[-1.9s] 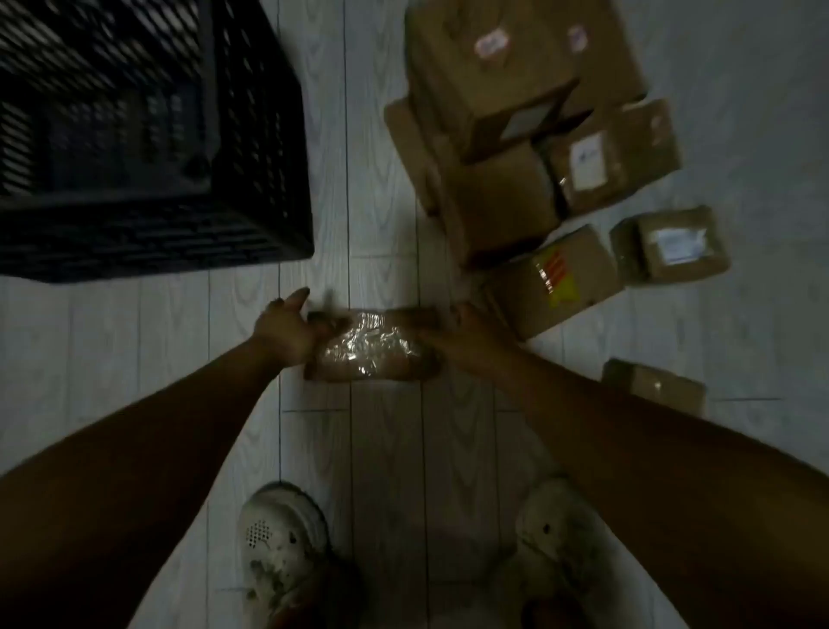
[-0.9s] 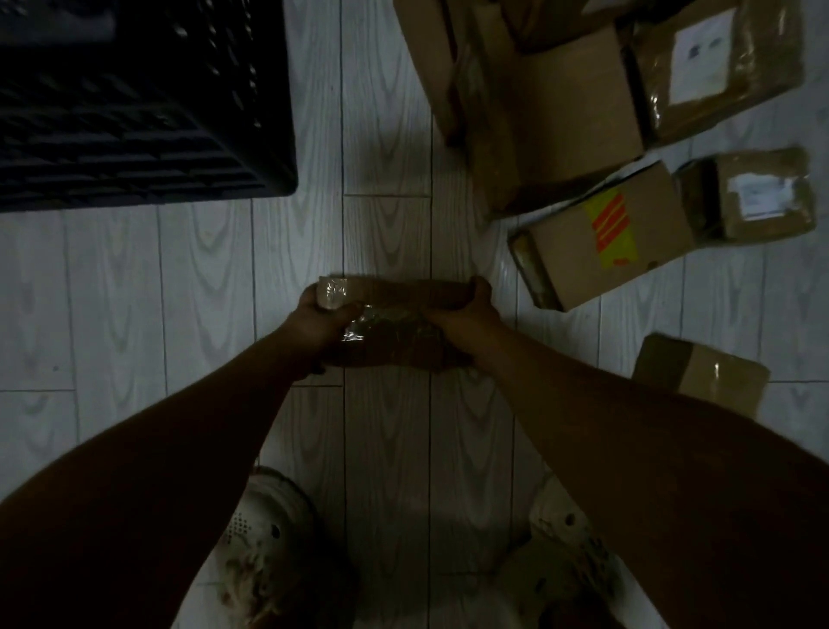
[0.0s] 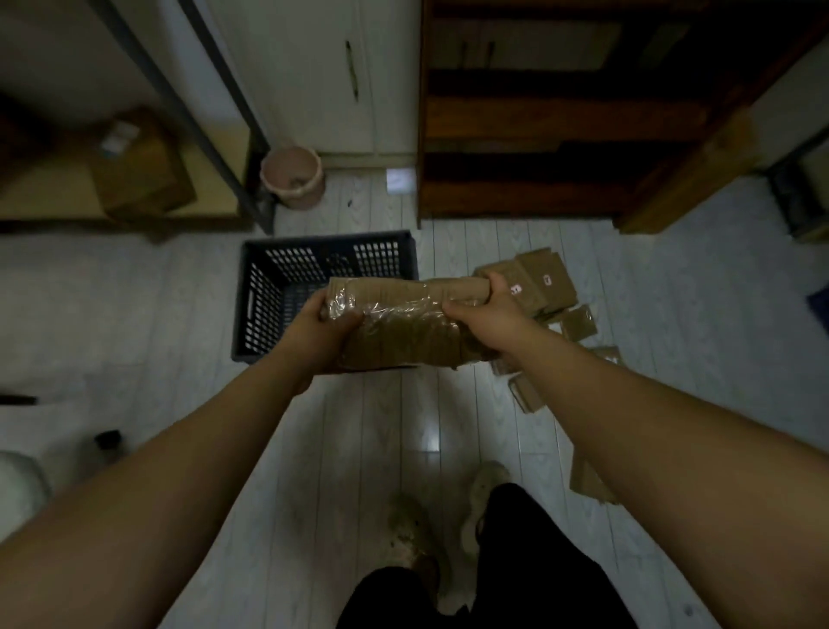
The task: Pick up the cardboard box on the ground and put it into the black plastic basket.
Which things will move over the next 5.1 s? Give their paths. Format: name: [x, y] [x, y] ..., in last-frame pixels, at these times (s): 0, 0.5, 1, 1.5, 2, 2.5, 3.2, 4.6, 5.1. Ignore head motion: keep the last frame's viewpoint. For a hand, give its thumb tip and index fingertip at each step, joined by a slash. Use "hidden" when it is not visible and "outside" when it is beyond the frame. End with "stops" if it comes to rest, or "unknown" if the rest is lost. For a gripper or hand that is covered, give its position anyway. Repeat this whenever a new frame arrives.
crumpled tape-wrapped cardboard box: [404, 322] [330, 194] [280, 227] [315, 289] stops
left hand: [359, 308]/[340, 282] [277, 173]/[261, 162] [250, 228]/[238, 212] [301, 301]/[282, 286] [304, 300]/[285, 275] [300, 287]/[293, 271] [318, 246]/[307, 204] [787, 463]/[744, 423] [657, 487]/[621, 455]
right hand: [442, 301]/[478, 266] [364, 164]/[403, 152] [293, 215]/[320, 205] [328, 285]/[336, 276] [328, 291]/[342, 275] [328, 273]/[341, 273] [398, 264]/[439, 236] outside [711, 484]/[718, 459]

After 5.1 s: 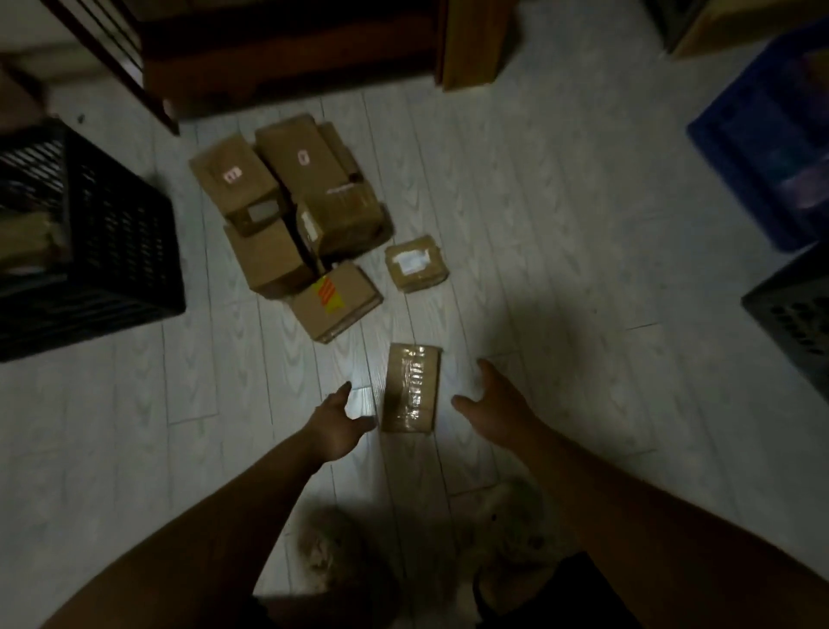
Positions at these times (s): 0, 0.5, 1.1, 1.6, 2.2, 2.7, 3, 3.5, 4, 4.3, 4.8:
rectangular taped cardboard box: [412, 388] [411, 385] [152, 274] hidden hidden hidden outside outside [83, 218] [65, 213] [75, 217]
left hand: [376, 415]/[344, 380] [402, 382]/[397, 382] [126, 292]/[130, 269] unknown
right hand: [449, 395]/[478, 357] [409, 395]/[419, 378] [163, 313]/[201, 253] unknown

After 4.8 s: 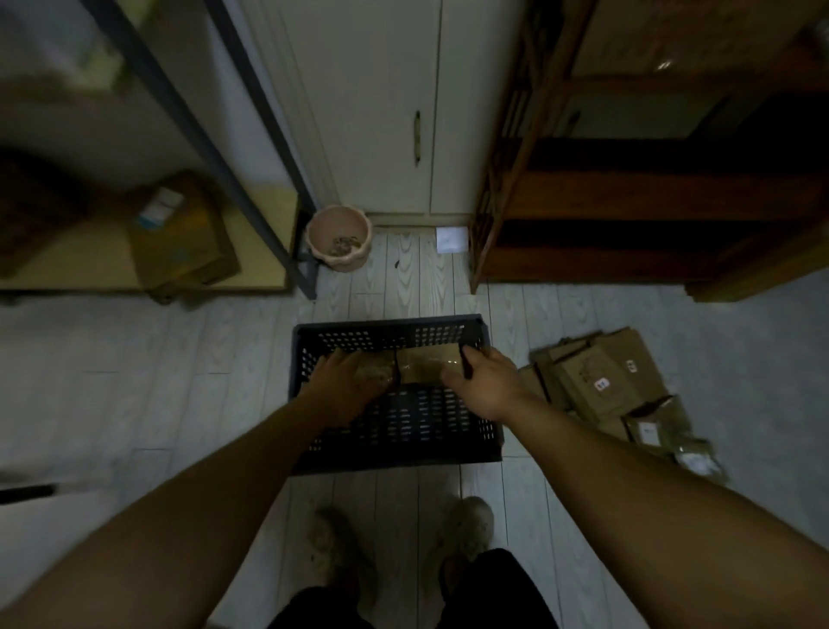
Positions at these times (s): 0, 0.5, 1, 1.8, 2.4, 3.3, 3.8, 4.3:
cardboard box with cartoon print: [597, 383] [597, 383] [597, 383] [597, 383] [597, 383] [658, 377] outside hidden
left hand: [382, 378]/[364, 348] [493, 473]/[444, 349] unknown
right hand: [440, 370]/[456, 347] [697, 491]/[746, 417] outside outside [797, 393]/[783, 373] [670, 373]/[664, 354] outside outside

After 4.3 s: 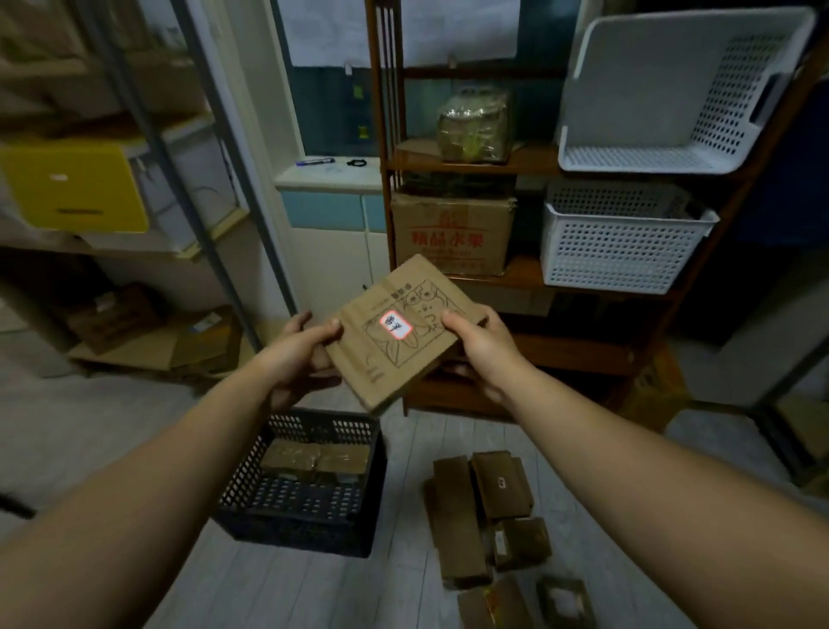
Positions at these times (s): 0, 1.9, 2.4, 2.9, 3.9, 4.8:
cardboard box with cartoon print: [399, 331] [247, 441] [256, 470] [264, 495] stops
left hand: [344, 328]/[324, 313] [235, 439]/[239, 425] unknown
right hand: [440, 313]/[451, 306] [242, 432]/[261, 421] unknown

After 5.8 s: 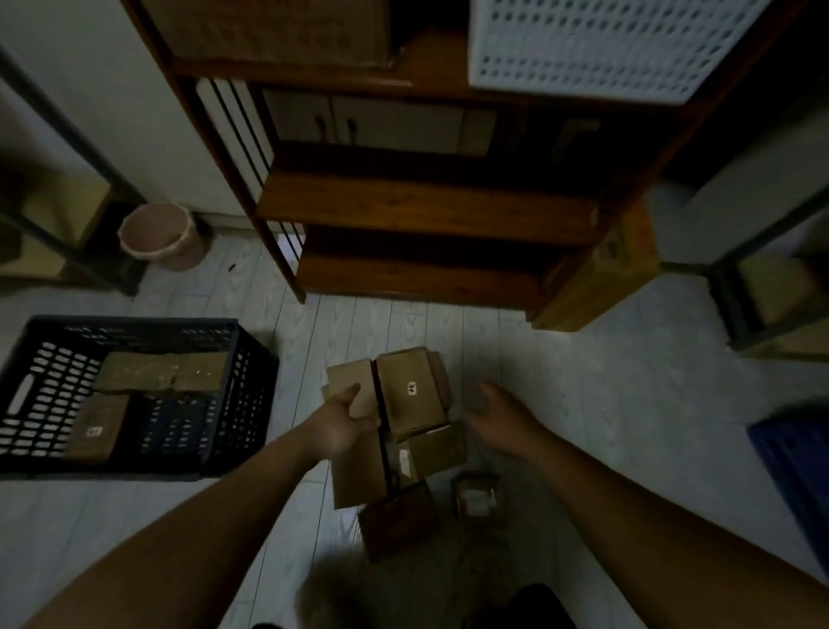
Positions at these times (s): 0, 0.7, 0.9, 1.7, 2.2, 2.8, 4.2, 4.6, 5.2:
flat cardboard box with red-edged sticker: [411, 390] [408, 387] [409, 380] [167, 273] outside outside hidden hidden [152, 429]
left hand: [379, 417]/[352, 381] [402, 404]/[391, 386] [396, 397]/[387, 369] [61, 350]/[14, 223] outside outside unknown
right hand: [459, 406]/[463, 392] [426, 398]/[428, 383] [430, 400]/[435, 374] [239, 369]/[265, 239] outside outside unknown

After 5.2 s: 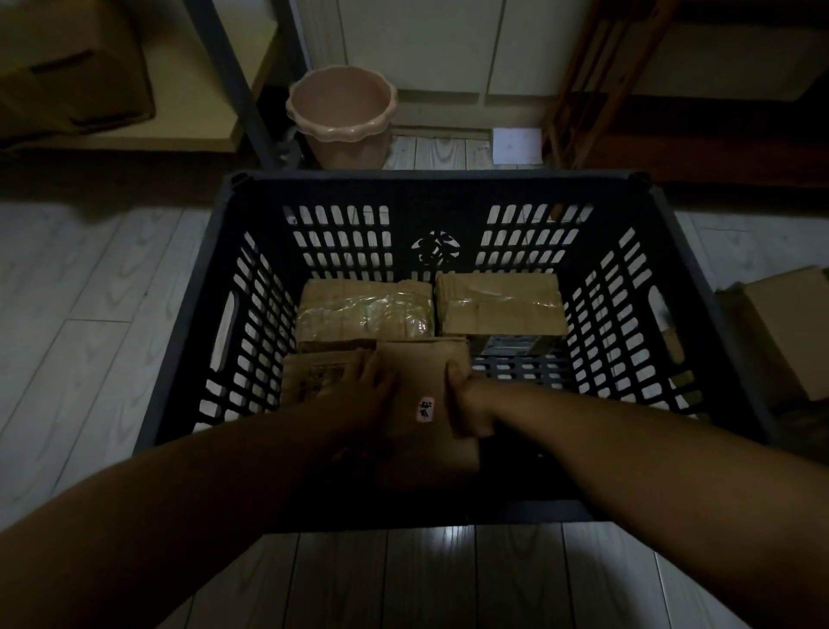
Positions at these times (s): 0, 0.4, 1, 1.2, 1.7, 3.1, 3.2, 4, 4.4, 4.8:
left hand: [392, 445]/[396, 367] [376, 396]/[361, 334] unknown
right hand: [464, 429]/[454, 353] [463, 402]/[468, 363] unknown

